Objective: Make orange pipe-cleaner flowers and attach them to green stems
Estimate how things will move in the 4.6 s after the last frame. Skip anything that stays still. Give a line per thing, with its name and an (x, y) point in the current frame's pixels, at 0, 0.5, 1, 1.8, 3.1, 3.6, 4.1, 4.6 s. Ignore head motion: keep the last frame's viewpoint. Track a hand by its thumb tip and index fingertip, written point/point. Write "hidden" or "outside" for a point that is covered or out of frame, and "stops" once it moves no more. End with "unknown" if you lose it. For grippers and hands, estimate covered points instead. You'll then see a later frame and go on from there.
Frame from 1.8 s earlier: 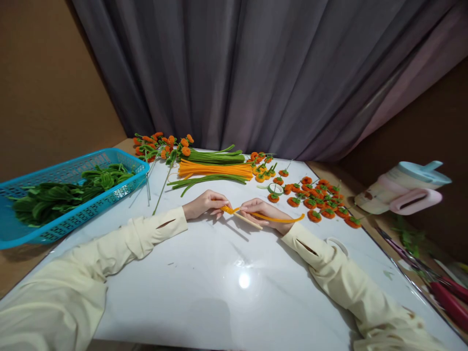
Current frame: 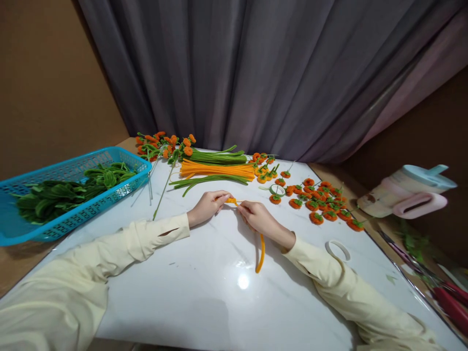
orange pipe cleaner: (262, 239) (268, 245) (269, 245) (270, 245) (243, 206) (241, 209) (240, 212) (235, 202)
thin wooden stick: (236, 202) (236, 205) (236, 205) (236, 205) (236, 198) (236, 213) (243, 220) (240, 203)
left hand: (230, 196)/(234, 200) (232, 199)/(235, 204) (231, 199)/(235, 204) (232, 200)/(236, 205) (226, 194)/(234, 194) (227, 203)/(233, 208) (233, 208)/(235, 206) (229, 198)/(234, 196)
right hand: (240, 208)/(241, 216) (237, 209)/(236, 208) (238, 209)/(234, 209) (240, 210)/(236, 212) (241, 210)/(240, 210) stops

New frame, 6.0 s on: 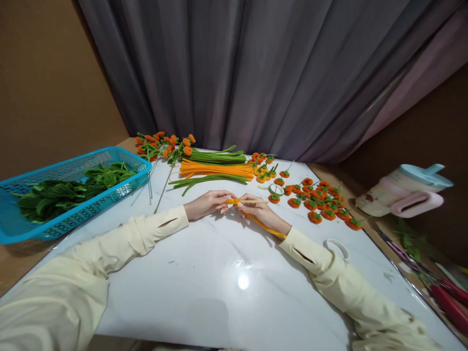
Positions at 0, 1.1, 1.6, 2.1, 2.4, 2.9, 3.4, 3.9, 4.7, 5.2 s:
orange pipe cleaner: (252, 217) (255, 215) (251, 213) (254, 213) (256, 215) (237, 214) (235, 214) (247, 213) (233, 202) (234, 212)
thin wooden stick: (238, 201) (237, 197) (235, 195) (236, 207) (236, 214) (235, 218) (238, 216) (241, 201) (237, 203) (237, 214)
left hand: (233, 198)/(237, 201) (229, 193)/(234, 194) (225, 192)/(229, 193) (227, 198)/(229, 203) (228, 202)/(229, 205) (228, 204)/(227, 210) (228, 202)/(228, 209) (229, 195)/(234, 194) (225, 196)/(227, 202) (227, 204)/(227, 209)
right hand: (239, 206)/(240, 207) (237, 204)/(237, 213) (236, 204)/(234, 213) (241, 209)/(241, 216) (245, 213)/(241, 221) (244, 214)/(240, 220) (239, 213)/(239, 220) (239, 204)/(235, 213) (238, 204)/(234, 217) (243, 208)/(242, 220)

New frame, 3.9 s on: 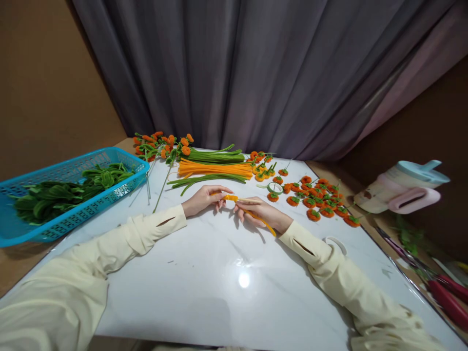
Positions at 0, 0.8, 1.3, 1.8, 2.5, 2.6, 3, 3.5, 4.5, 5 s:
orange pipe cleaner: (246, 212) (231, 201) (233, 211) (232, 212) (234, 204) (234, 204) (235, 199) (235, 198) (231, 202) (232, 207)
thin wooden stick: (240, 200) (236, 202) (236, 213) (237, 216) (239, 206) (239, 206) (240, 200) (240, 199) (236, 203) (236, 209)
left hand: (228, 194)/(233, 194) (224, 196)/(226, 201) (226, 203)/(226, 208) (224, 202)/(225, 208) (228, 199)/(231, 203) (228, 199)/(231, 201) (228, 196)/(232, 194) (227, 196)/(232, 194) (221, 199)/(225, 203) (224, 204)/(227, 207)
right hand: (237, 203)/(233, 213) (237, 203)/(233, 216) (242, 207)/(241, 219) (239, 209)/(243, 221) (238, 205)/(242, 216) (238, 205)/(243, 215) (237, 201)/(235, 210) (238, 201)/(230, 209) (238, 207)/(234, 216) (242, 211)/(240, 220)

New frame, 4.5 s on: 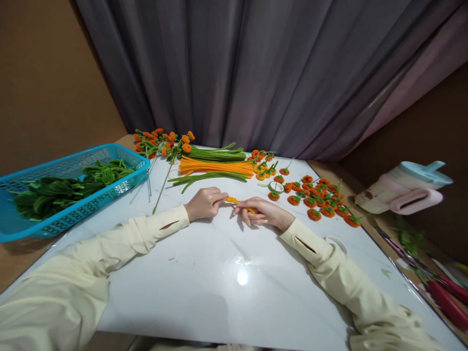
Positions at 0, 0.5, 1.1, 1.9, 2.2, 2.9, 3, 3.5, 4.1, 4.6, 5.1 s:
orange pipe cleaner: (233, 200) (233, 206) (233, 213) (234, 197) (234, 197) (234, 202) (234, 203) (232, 217) (231, 200) (233, 194) (232, 199)
thin wooden stick: (237, 202) (237, 208) (239, 217) (241, 199) (240, 197) (237, 203) (237, 204) (236, 220) (238, 202) (238, 195) (237, 199)
left hand: (223, 197)/(226, 201) (225, 203)/(228, 205) (229, 207)/(226, 211) (234, 199)/(226, 203) (232, 201)/(226, 202) (230, 202)/(221, 207) (230, 203)/(220, 209) (230, 211)/(219, 216) (228, 195)/(218, 206) (229, 192)/(222, 200) (230, 199)/(221, 206)
right hand: (239, 205)/(235, 214) (244, 209)/(241, 219) (245, 213)/(251, 221) (240, 203)/(243, 213) (239, 200)/(241, 213) (242, 208)/(239, 215) (245, 208)/(241, 215) (247, 214)/(246, 222) (239, 208)/(243, 219) (239, 202)/(239, 212) (238, 209)/(235, 215)

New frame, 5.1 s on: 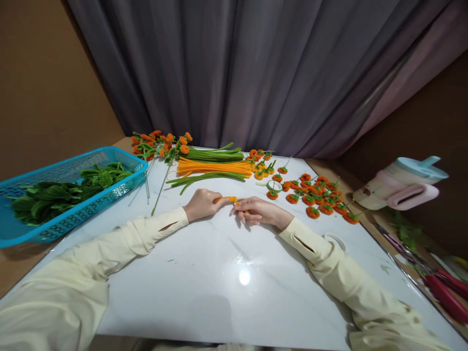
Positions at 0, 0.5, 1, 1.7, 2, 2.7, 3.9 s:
orange pipe cleaner: (230, 199) (231, 203) (231, 209) (231, 217) (231, 206) (231, 193) (229, 214)
thin wooden stick: (235, 199) (235, 204) (235, 211) (236, 219) (238, 208) (237, 193) (234, 217)
left hand: (228, 199)/(220, 206) (228, 202)/(217, 209) (229, 206)/(217, 212) (228, 212)/(216, 219) (227, 200)/(218, 211) (228, 191)/(220, 202) (225, 208)/(211, 215)
right hand: (236, 208)/(233, 215) (238, 212)/(234, 218) (241, 211)/(244, 221) (240, 215)/(247, 224) (238, 207)/(243, 219) (238, 200)/(241, 209) (238, 213)/(247, 223)

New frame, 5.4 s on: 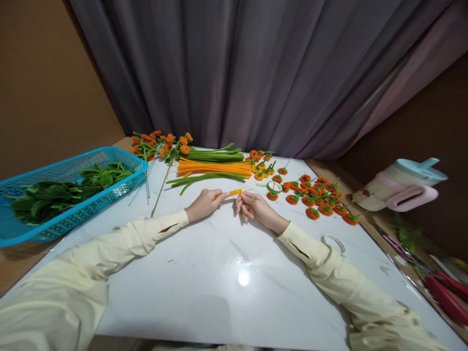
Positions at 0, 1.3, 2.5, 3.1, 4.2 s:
orange pipe cleaner: (233, 193) (235, 200) (234, 204) (226, 194) (225, 208)
thin wooden stick: (234, 193) (236, 200) (240, 207) (231, 199) (229, 215)
left hand: (228, 193)/(222, 205) (231, 205)/(221, 205) (228, 202)/(226, 201) (219, 171)/(224, 176) (227, 181)/(232, 179)
right hand: (239, 195)/(239, 202) (243, 196)/(245, 205) (245, 210)/(249, 219) (235, 205)/(233, 215) (226, 219)/(231, 220)

